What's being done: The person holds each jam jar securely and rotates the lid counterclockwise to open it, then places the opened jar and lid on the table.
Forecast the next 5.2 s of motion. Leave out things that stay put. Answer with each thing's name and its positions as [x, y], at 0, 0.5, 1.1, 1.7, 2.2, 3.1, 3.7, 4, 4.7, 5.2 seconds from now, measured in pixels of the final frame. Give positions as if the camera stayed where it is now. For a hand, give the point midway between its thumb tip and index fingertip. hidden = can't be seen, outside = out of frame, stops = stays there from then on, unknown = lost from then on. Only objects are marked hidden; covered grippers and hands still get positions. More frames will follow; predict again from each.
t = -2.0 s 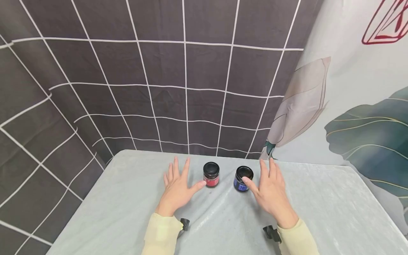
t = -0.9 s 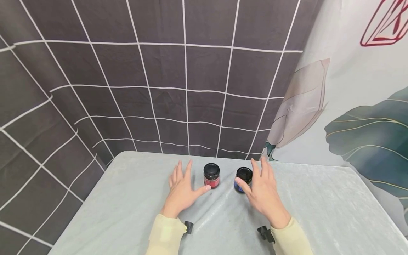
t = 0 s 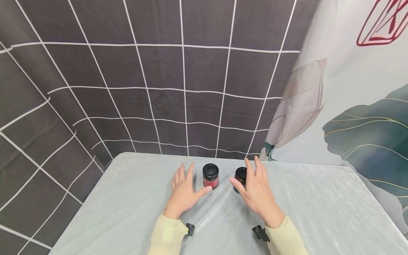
left hand: [204, 176] [206, 176] [206, 176] [207, 176] [207, 176] [209, 176] [210, 176] stops
right hand: [242, 170] [237, 170] [232, 170] [227, 168] [224, 168] unknown

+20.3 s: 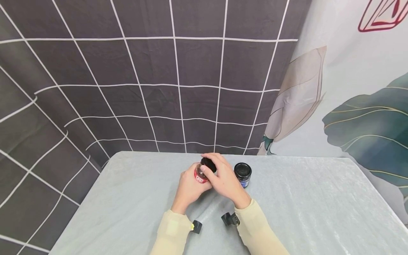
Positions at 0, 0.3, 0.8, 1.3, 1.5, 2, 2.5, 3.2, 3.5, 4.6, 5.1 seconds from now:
glass jam jar with red label: [201, 174] [201, 174] [201, 173] [200, 173] [200, 172] [200, 171] [198, 171] [197, 169] [196, 169] [194, 167] [193, 165]
left hand: [212, 175] [212, 174] [211, 174] [211, 173] [211, 172] [209, 172] [207, 172] [204, 171] [203, 170] [199, 167] [198, 165]

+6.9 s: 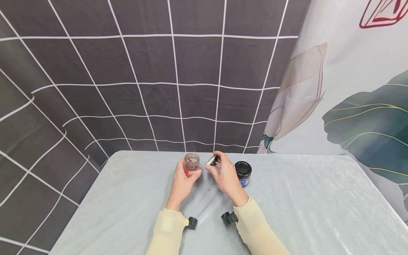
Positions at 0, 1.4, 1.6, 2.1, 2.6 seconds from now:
black jar lid with white lining: [212, 161] [211, 168] [211, 169] [210, 170] [211, 172]
right hand: [212, 160] [212, 166] [212, 167] [212, 169] [212, 171]

